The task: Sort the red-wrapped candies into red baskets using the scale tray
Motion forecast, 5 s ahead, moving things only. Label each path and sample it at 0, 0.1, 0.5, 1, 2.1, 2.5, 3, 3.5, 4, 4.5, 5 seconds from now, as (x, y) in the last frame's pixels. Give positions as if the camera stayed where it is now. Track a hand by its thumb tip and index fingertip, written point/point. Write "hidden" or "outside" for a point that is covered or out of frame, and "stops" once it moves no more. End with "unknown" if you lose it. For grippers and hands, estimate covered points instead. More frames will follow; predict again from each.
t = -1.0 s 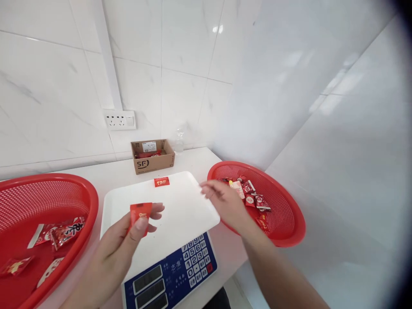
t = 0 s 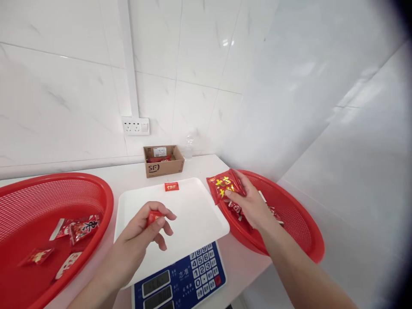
small orange-red candy packet: (155, 218) (157, 219) hidden hidden (148, 220) (149, 218) (147, 218) (153, 222) (153, 222) (147, 217) (147, 218)
large red packet with yellow characters: (225, 185) (209, 196) (171, 218) (174, 218) (175, 224) (174, 225) (174, 225) (180, 223) (181, 223) (176, 221) (176, 224)
left hand: (166, 213)/(168, 213) (169, 214)/(170, 216) (161, 210)/(166, 216) (159, 207)/(161, 224) (166, 214)/(167, 217) (163, 210)/(165, 218) (163, 209)/(164, 217) (168, 216)/(165, 224) (168, 216)/(166, 223) (162, 210)/(161, 219) (161, 209)/(161, 219)
right hand: (227, 189)/(229, 171) (212, 200)/(213, 180) (183, 213)/(174, 222) (186, 212)/(181, 225) (186, 210)/(181, 225) (184, 210)/(176, 220) (185, 209)/(176, 216) (185, 203)/(189, 216) (187, 204)/(196, 219) (186, 207)/(187, 219) (185, 209)/(188, 214)

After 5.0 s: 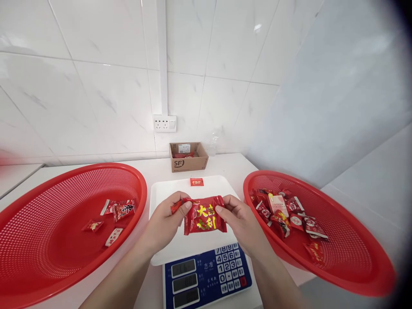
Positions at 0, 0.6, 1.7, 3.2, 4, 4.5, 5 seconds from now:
small orange-red candy packet: (178, 206) (180, 208) (172, 207) (162, 196) (163, 201) (165, 204) (165, 204)
large red packet with yellow characters: (205, 215) (207, 213) (204, 202) (202, 199) (193, 207) stops
left hand: (192, 200)/(190, 209) (198, 203)/(195, 206) (190, 200)/(196, 197) (176, 188)/(179, 182) (171, 191)/(174, 181) (175, 195)/(175, 188) (177, 196)/(175, 191)
right hand: (214, 203)/(216, 208) (217, 201)/(216, 207) (217, 209)/(213, 199) (200, 212)/(199, 194) (253, 192)/(249, 182) (274, 236)/(260, 220) (251, 209)/(250, 205)

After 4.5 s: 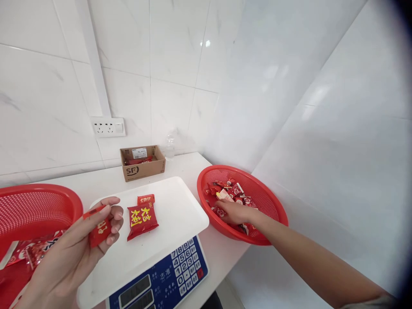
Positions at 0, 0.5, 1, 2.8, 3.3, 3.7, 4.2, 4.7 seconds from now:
red candy packet with dark picture: hidden hidden hidden hidden hidden hidden (236, 186) (169, 231)
right hand: (222, 222)/(212, 211) (205, 204)/(205, 200) (202, 186)/(203, 181) unknown

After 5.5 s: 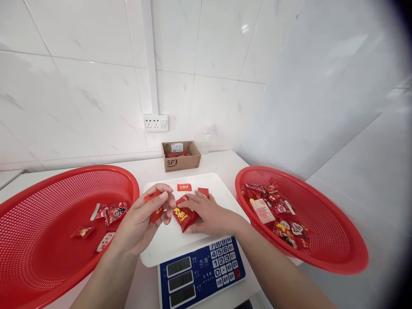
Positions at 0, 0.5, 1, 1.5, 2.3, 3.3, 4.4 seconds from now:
small orange-red candy packet: (156, 208) (155, 208) (158, 205) (203, 265) (274, 226) stops
large red packet with yellow characters: (183, 214) (184, 220) (187, 215) (182, 212) (182, 212) (175, 210) (179, 199)
red candy packet with dark picture: (220, 222) (220, 222) (220, 222) (220, 222) (220, 222) (211, 227) (210, 216)
left hand: (169, 193)/(170, 193) (170, 193)/(170, 194) (174, 200)/(172, 186) (220, 265)/(234, 229) (229, 277)/(230, 232) (210, 234)/(217, 211) (222, 221)/(215, 195)
right hand: (183, 234)/(177, 206) (172, 219)/(170, 201) (202, 216)/(194, 201) (189, 272)/(179, 230) (261, 222)/(257, 222) (265, 225)/(258, 222) (264, 225)/(257, 221)

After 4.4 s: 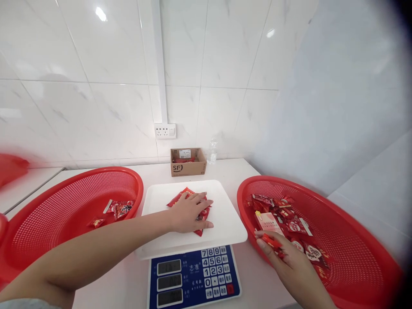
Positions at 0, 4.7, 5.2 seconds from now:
large red packet with yellow characters: (176, 201) (183, 206) (183, 206)
red plastic basket: (73, 215) hidden outside
red plastic basket: (3, 230) (3, 230) (84, 209)

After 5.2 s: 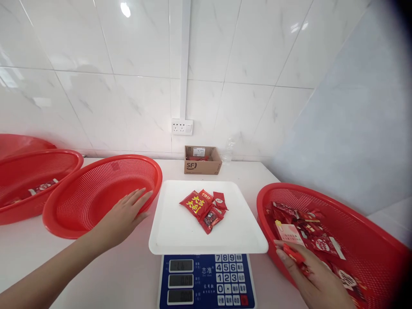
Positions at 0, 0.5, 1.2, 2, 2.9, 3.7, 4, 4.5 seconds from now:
small orange-red candy packet: (293, 254) (288, 248) (285, 248) (282, 248) (283, 247) (218, 236) (201, 218) (191, 197)
large red packet with yellow characters: (194, 203) (200, 208) (136, 202) stops
square red candy with white oval label: (220, 200) (220, 200) (220, 200) (220, 200) hidden (107, 180) stops
red candy packet with dark picture: (210, 219) (210, 219) (210, 219) (225, 219) hidden (112, 187) stops
left hand: (148, 210)/(150, 192) (198, 220)/(211, 201) (191, 199)/(200, 193) (239, 231)/(232, 206) (159, 169)/(153, 168) (216, 227)/(214, 209) (199, 207)/(190, 216) (183, 188)/(180, 204)
right hand: (278, 250)/(275, 244) (275, 244)/(271, 238) (274, 245)/(270, 239) (273, 246)/(268, 241) (272, 246)/(268, 240) (207, 235)/(210, 206) (186, 220)/(198, 186) (192, 195)/(187, 210)

